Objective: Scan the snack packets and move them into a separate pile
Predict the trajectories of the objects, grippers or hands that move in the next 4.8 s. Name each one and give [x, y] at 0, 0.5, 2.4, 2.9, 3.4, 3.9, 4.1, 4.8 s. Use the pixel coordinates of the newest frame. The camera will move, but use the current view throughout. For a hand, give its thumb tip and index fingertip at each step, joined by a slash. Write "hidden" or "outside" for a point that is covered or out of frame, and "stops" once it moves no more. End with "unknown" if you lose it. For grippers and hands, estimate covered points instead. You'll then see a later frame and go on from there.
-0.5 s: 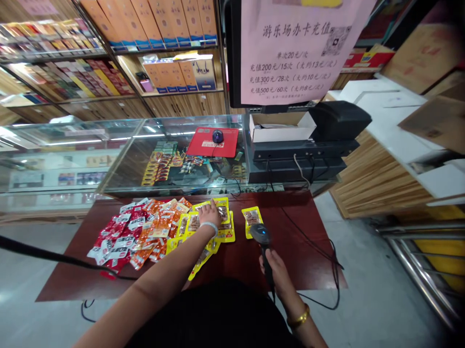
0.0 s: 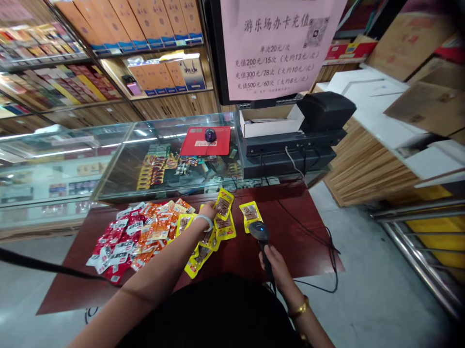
black handheld barcode scanner: [261, 239] [255, 241] [267, 248] [252, 245] [251, 246] [264, 250] [262, 249] [252, 250]
yellow snack packet: [224, 204] hidden [247, 212] stops
yellow snack packet: hidden [193, 230] [193, 230] [189, 229] [227, 230] [259, 222] [277, 216] [277, 216]
yellow snack packet: hidden hidden [203, 238] [203, 238] [203, 238] [203, 238] [215, 239] [211, 246]
right hand: [265, 246]/[263, 255] [262, 247]/[256, 254] [271, 254]/[269, 264] [257, 252]/[256, 259] [257, 253]/[254, 257] [270, 257]/[265, 261] [267, 255]/[265, 262] [258, 257]/[255, 261]

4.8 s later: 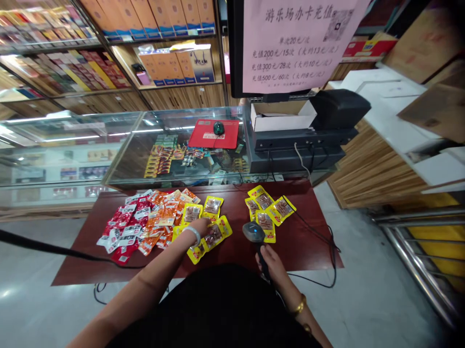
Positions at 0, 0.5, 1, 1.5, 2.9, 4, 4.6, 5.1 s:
black handheld barcode scanner: [256, 240] [257, 240] [265, 242] [262, 241] [256, 239] [260, 238] [250, 240] [243, 241]
yellow snack packet: [217, 233] [244, 208] [258, 208] stops
yellow snack packet: [213, 207] [213, 207] [213, 207] [214, 208] [283, 205] stops
yellow snack packet: [191, 215] [191, 215] [191, 215] [191, 215] [196, 212] [253, 207] [272, 209] [272, 209]
yellow snack packet: hidden hidden hidden hidden hidden [186, 234] [196, 237] [200, 233]
left hand: [212, 232]/[210, 227] [240, 212]/[240, 212] [255, 211]/[254, 212] [215, 214]/[206, 202] [206, 216]/[197, 210] [250, 208]/[245, 205] [199, 245]/[197, 229] [201, 218]/[198, 219]
right hand: [262, 246]/[259, 250] [262, 248]/[257, 248] [271, 248]/[265, 248] [267, 247]/[264, 250] [261, 245]/[260, 253] [266, 245]/[261, 248] [254, 245]/[252, 250] [248, 248]/[245, 247]

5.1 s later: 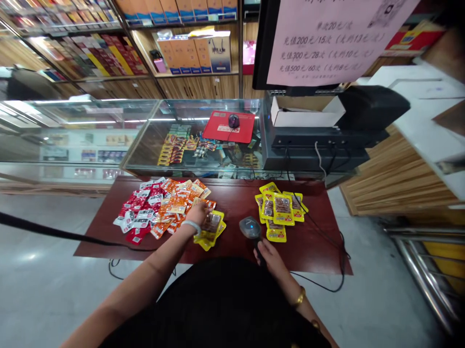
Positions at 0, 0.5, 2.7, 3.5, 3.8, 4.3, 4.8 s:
black handheld barcode scanner: [253, 236] [265, 235] [293, 239] [251, 231] [246, 233] [236, 231] [239, 225]
yellow snack packet: [211, 224] [248, 213] [283, 238] stops
yellow snack packet: [211, 238] [211, 238] hidden [278, 215] stops
orange snack packet: [207, 206] [207, 206] [207, 206] [207, 206] [207, 209] [220, 204] [234, 201]
left hand: [211, 209]/[208, 210] [245, 197]/[239, 199] unknown
right hand: [258, 243]/[254, 242] [271, 243]/[264, 243] [299, 247]/[291, 247] [255, 237]/[254, 241] [249, 239]/[249, 243] [239, 236]/[239, 239] [243, 229]/[244, 237]

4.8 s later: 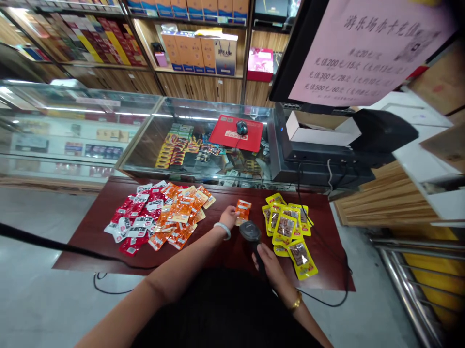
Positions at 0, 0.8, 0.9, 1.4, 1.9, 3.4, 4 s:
black handheld barcode scanner: [252, 240] [238, 235] [236, 236] [241, 233] [255, 228] [253, 234] [248, 233]
orange snack packet: [206, 197] [206, 197] [205, 198] [229, 216] [246, 225] hidden [253, 219]
orange snack packet: hidden hidden hidden [190, 223] [190, 223] hidden [236, 213]
left hand: [241, 213]/[239, 212] [201, 206]/[196, 197] [201, 206]/[197, 198] [223, 214]/[225, 212] [242, 220]/[243, 213] unknown
right hand: [257, 246]/[256, 253] [241, 241]/[241, 250] [239, 243]/[239, 250] [244, 240]/[244, 248] [260, 232]/[257, 241] [260, 241]/[256, 247] [253, 239]/[251, 246]

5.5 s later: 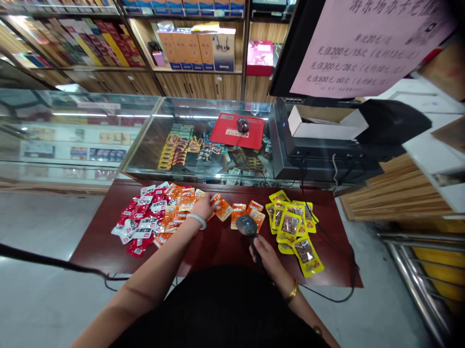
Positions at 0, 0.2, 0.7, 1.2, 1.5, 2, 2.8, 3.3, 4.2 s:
black handheld barcode scanner: [249, 233] [248, 232] [252, 235] [247, 236] [244, 236] [250, 235] [240, 234] [241, 234] [237, 237]
orange snack packet: [221, 207] [226, 211] [236, 214] [233, 216] hidden hidden hidden hidden hidden
orange snack packet: hidden hidden [204, 213] [210, 216] [227, 219] [236, 218] hidden hidden hidden
orange snack packet: hidden hidden hidden hidden [189, 232] [189, 232] [227, 217] [232, 223] hidden
orange snack packet: hidden hidden hidden hidden hidden [187, 193] [187, 193] [187, 193] [210, 201]
left hand: [218, 207]/[212, 201] [221, 211]/[216, 204] [232, 219]/[227, 207] [208, 224]/[201, 215] [226, 230]/[220, 221] [233, 224]/[229, 214] [226, 224]/[224, 224] [229, 219]/[226, 212] [204, 200]/[205, 204]
right hand: [255, 239]/[251, 243] [254, 239]/[251, 243] [258, 241]/[255, 247] [252, 242]/[251, 249] [251, 243]/[248, 249] [256, 242]/[251, 246] [245, 240]/[242, 242] [247, 240]/[244, 243] [242, 243]/[239, 243]

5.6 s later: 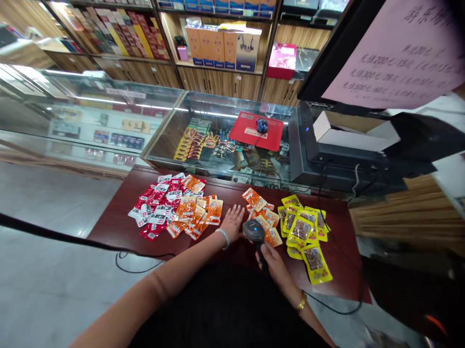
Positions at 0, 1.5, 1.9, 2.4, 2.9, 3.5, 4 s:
black handheld barcode scanner: [256, 239] [248, 230] stops
orange snack packet: [214, 211] [212, 202] [219, 196] [236, 204] [244, 202] stops
orange snack packet: [194, 184] [194, 184] [194, 184] [194, 184] [193, 181] [217, 196] [228, 201]
left hand: [245, 234]/[242, 210] [212, 203]/[210, 198] [221, 194]/[219, 191] [240, 198]/[237, 196] [217, 187]/[207, 179] [226, 211]/[224, 202] [224, 203]/[220, 196]
right hand: [261, 245]/[258, 248] [253, 236]/[248, 238] [252, 237]/[248, 239] [252, 235]/[249, 239] [249, 232]/[245, 233] stops

